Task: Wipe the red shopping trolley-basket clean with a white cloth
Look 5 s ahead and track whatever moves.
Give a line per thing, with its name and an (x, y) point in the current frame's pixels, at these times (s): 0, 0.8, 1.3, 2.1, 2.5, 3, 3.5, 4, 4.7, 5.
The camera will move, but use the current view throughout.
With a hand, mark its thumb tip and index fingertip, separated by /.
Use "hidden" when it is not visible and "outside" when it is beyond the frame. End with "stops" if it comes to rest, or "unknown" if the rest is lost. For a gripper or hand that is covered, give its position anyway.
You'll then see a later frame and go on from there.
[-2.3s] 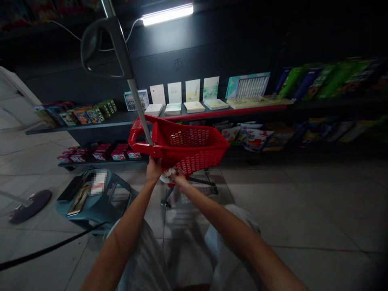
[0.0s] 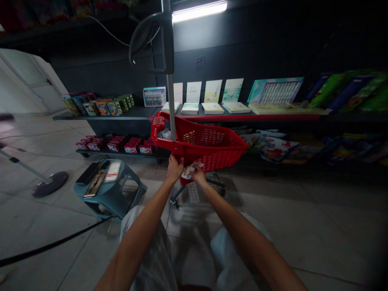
red shopping trolley: (198, 147) (196, 148) (195, 148) (187, 146) (184, 145) (183, 145) (183, 146) (182, 147) stops
white cloth: (191, 170) (233, 156) (202, 146) (223, 151) (219, 152) (200, 150) (211, 153) (218, 157) (217, 163) (216, 163)
left hand: (182, 159)/(176, 153) (183, 161)/(188, 149) (183, 160)/(185, 146) (171, 158)/(170, 141) (168, 158)/(163, 141) (172, 163)/(170, 147) (171, 165)/(171, 147) (169, 165)/(169, 147) (170, 165)/(166, 148) (171, 164)/(165, 148)
right hand: (188, 171)/(190, 169) (232, 160)/(236, 159) (210, 153)/(204, 145) (232, 158)/(224, 150) (227, 157)/(220, 149) (206, 154)/(201, 149) (218, 155)/(213, 149) (225, 159)/(221, 153) (221, 161)/(218, 158) (220, 161)/(217, 160)

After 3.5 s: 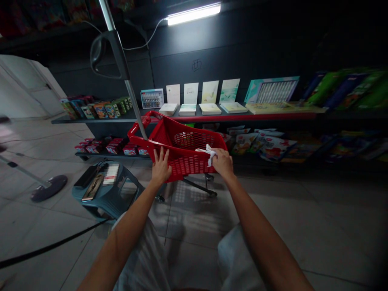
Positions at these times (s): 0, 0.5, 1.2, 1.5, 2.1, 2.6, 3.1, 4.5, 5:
red shopping trolley: (181, 147) (180, 148) (177, 150) (177, 149) (177, 150) (178, 153) (179, 155) (179, 156) (188, 157)
white cloth: (209, 154) (216, 158) (215, 164) (214, 164) (212, 167) (210, 177) (198, 184) (201, 188) (209, 190)
left hand: (168, 166)/(168, 149) (167, 167)/(166, 149) (168, 167)/(164, 150) (169, 166)/(163, 150) (175, 160)/(163, 152) (180, 159)/(161, 155) (177, 159)/(158, 152) (174, 166)/(160, 153) (176, 163)/(169, 152)
right hand: (215, 156)/(210, 150) (223, 160)/(218, 154) (218, 162)/(216, 159) (218, 162)/(215, 161) (216, 163)/(214, 163) (210, 169)/(210, 171) (201, 179)/(199, 178) (200, 182)/(199, 184) (206, 181)/(206, 183)

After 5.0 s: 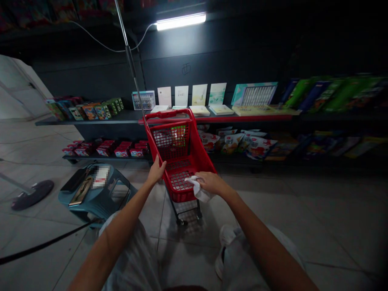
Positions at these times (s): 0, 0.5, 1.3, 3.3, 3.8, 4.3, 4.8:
red shopping trolley: (178, 157) (187, 155) (188, 156) (185, 156) stops
white cloth: (198, 188) (190, 191) (175, 185) hidden (178, 185) (195, 183) (199, 179)
right hand: (195, 180)/(196, 182) (188, 185)/(187, 185) (171, 180)/(171, 179) unknown

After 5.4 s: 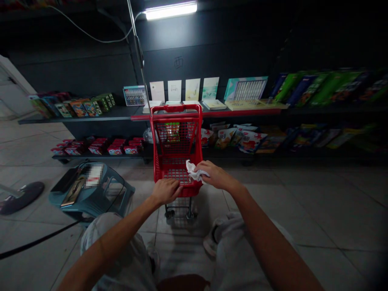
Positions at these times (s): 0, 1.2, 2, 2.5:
white cloth: (195, 171) (186, 162) (182, 178) (192, 161)
left hand: (182, 187)/(176, 189) (163, 182)/(157, 190) (167, 183)/(164, 188) (156, 170)/(159, 157)
right hand: (203, 176)/(194, 173) (193, 163)/(186, 158) (184, 176)/(182, 176) (197, 160)/(192, 158)

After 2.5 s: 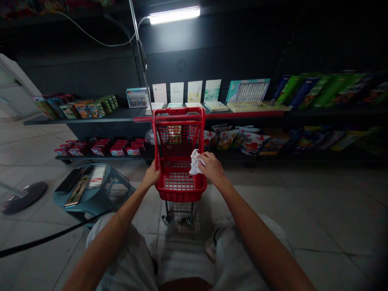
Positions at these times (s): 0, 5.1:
red shopping trolley: (180, 154) (189, 168)
white cloth: (195, 162) (194, 150)
left hand: (159, 171)/(162, 158) (168, 172)/(161, 154)
right hand: (201, 162)/(196, 159) (186, 148)/(187, 140)

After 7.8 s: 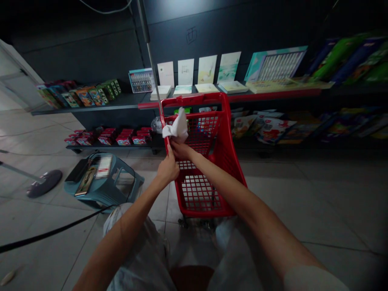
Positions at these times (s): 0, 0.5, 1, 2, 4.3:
white cloth: (177, 128) (212, 134) (188, 153) (183, 161) hidden
left hand: (175, 164)/(168, 143) (175, 163)/(168, 143) (174, 164)/(169, 144) (175, 164)/(169, 144) (181, 155)/(183, 156)
right hand: (173, 148)/(167, 138) (204, 140)/(206, 132) (187, 157)/(185, 152) (189, 165)/(186, 159) unknown

